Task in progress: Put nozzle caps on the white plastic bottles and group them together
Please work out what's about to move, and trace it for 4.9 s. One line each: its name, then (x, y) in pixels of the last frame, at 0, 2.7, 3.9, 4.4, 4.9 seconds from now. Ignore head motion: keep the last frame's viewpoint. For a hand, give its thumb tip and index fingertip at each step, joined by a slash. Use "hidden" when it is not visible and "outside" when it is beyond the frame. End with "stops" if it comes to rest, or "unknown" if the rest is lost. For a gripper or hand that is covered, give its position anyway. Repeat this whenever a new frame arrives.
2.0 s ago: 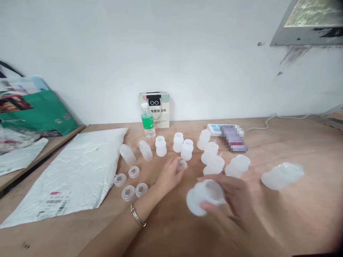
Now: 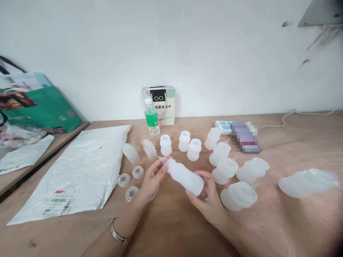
white plastic bottle: (186, 178) hidden (235, 146) stops
white plastic bottle: (194, 149) (194, 149) (189, 138) (188, 165) (187, 180)
clear nozzle cap: (167, 164) hidden hidden (239, 139) (239, 139)
clear nozzle cap: (143, 193) (143, 193) (153, 180) (170, 192) (164, 173)
left hand: (168, 165)/(171, 159) (143, 174)/(150, 164) (152, 187)/(155, 173) (174, 207)/(178, 185) (167, 176)/(167, 167)

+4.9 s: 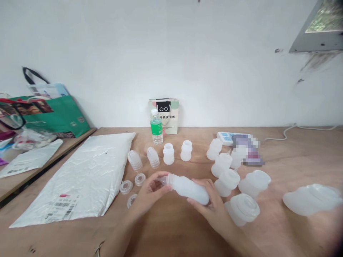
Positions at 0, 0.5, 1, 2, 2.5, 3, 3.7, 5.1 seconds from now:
white plastic bottle: (190, 190) (191, 195) (191, 198) (185, 192) (185, 199) (185, 213) (200, 160) (200, 156)
clear nozzle cap: (168, 181) (169, 183) (169, 186) (165, 180) (169, 181) (169, 185) (202, 153) (202, 148)
clear nozzle cap: (140, 179) (140, 179) (140, 179) (140, 179) (140, 179) (140, 179) (140, 179) (154, 177)
left hand: (171, 185)/(171, 175) (172, 187)/(174, 179) (174, 191)/(175, 182) (169, 185)/(170, 175) (172, 185)/(173, 179) (171, 188)/(177, 185) (206, 165)/(202, 152) (157, 182)/(159, 174)
right hand: (191, 199)/(191, 184) (192, 197)/(191, 192) (191, 200)/(194, 195) (195, 197)/(189, 191) (186, 210)/(188, 196) (189, 210)/(178, 212) (186, 223)/(184, 212) (185, 209)/(181, 209)

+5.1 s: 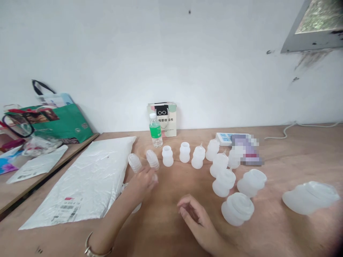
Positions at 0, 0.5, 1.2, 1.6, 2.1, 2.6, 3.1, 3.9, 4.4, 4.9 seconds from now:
white plastic bottle: (168, 156) (169, 156) (171, 166) (166, 192) (169, 205) (173, 200) (170, 189) (170, 183) (169, 189) (170, 194)
clear nozzle cap: (153, 178) (188, 205) (185, 204) (186, 168) (180, 180) (181, 179) (173, 170) (162, 165) (159, 169) (160, 172)
left hand: (156, 183)/(158, 176) (175, 164)/(172, 151) (171, 170)/(165, 156) (172, 187)/(175, 176) (171, 189)/(183, 192) (179, 195)/(183, 181) (173, 184)/(172, 173) (160, 175)/(164, 163) (157, 170)/(164, 167) (160, 175)/(168, 171)
right hand: (182, 208)/(179, 208) (184, 200)/(182, 200) (182, 202)/(183, 205) (185, 171)/(185, 164) (180, 185)/(177, 175) (179, 188)/(180, 176) (180, 190)/(179, 168) (167, 198)/(173, 187) (176, 189)/(165, 196) (173, 197)/(168, 199)

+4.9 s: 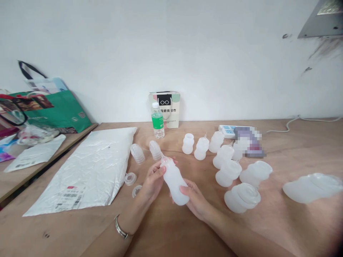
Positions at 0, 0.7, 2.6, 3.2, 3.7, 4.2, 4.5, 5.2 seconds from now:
white plastic bottle: (176, 184) (177, 145) stops
white plastic bottle: (256, 173) (256, 173) hidden (190, 167) (191, 168) (193, 173) (190, 173) (191, 176)
clear nozzle cap: (166, 163) (175, 136) (173, 135) stops
clear nozzle cap: (137, 191) (137, 191) (137, 191) (172, 155) (179, 149) (182, 152) (181, 153) (180, 158)
left hand: (166, 166)/(173, 162) (179, 143)/(175, 138) unknown
right hand: (179, 187)/(174, 189) (193, 168)/(189, 169) unknown

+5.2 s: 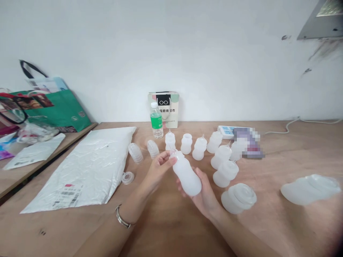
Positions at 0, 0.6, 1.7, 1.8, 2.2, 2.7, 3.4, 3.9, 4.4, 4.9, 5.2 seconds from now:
white plastic bottle: (187, 176) (185, 185) (144, 139) stops
white plastic bottle: (186, 143) (186, 143) (186, 143) (186, 143) (186, 143) (186, 143) (185, 147) (184, 174) (183, 181) stops
clear nozzle cap: (176, 157) (177, 162) (143, 131) stops
clear nozzle cap: (128, 178) (128, 178) (128, 178) (128, 178) (126, 178) (178, 142) (179, 135) (165, 160) (163, 164) stops
left hand: (177, 158)/(179, 155) (178, 167)/(187, 161) (148, 134)/(143, 130) (142, 130)/(136, 125) (130, 183)/(130, 173) (184, 147)/(185, 135) (186, 142)/(183, 135) (173, 168)/(175, 158) (171, 167)/(170, 173) (166, 163)/(161, 178) (167, 166)/(169, 172)
right hand: (197, 168)/(183, 171) (184, 191)/(177, 185) (177, 183)/(177, 178) (178, 182)/(178, 177) (176, 184)/(175, 178) (177, 183)/(175, 180) (187, 172)/(182, 173) (186, 178)/(188, 170) (186, 189)/(180, 185) (181, 191)/(185, 180) (187, 178)/(185, 177)

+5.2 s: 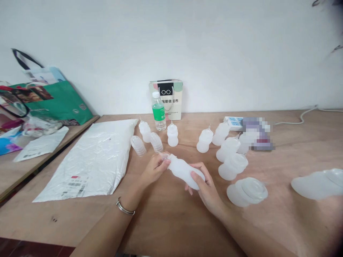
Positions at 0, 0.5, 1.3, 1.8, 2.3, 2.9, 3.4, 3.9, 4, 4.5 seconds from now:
white plastic bottle: (186, 173) (187, 170) (193, 175) (195, 178) (196, 183) (191, 177) (185, 175) (185, 172) (184, 177) (184, 179)
clear nozzle cap: (167, 158) (170, 151) (173, 157) (173, 164) (171, 165) (171, 152) (175, 153) (175, 153) stops
left hand: (171, 159)/(173, 165) (170, 154)/(178, 148) (173, 167)/(178, 146) (176, 180)/(181, 154) (173, 180)/(181, 155) (170, 159)/(179, 150) (176, 156)/(180, 150) (176, 155)/(179, 150) (176, 155)/(181, 151) (178, 158)/(182, 151)
right hand: (191, 171)/(190, 170) (190, 177)/(191, 168) (196, 184)/(197, 185) (195, 186)/(202, 189) (193, 189)/(202, 190) (188, 189)/(196, 179) (190, 172)/(188, 169) (182, 178)/(185, 170) (183, 177)/(184, 174) (181, 180)/(180, 175)

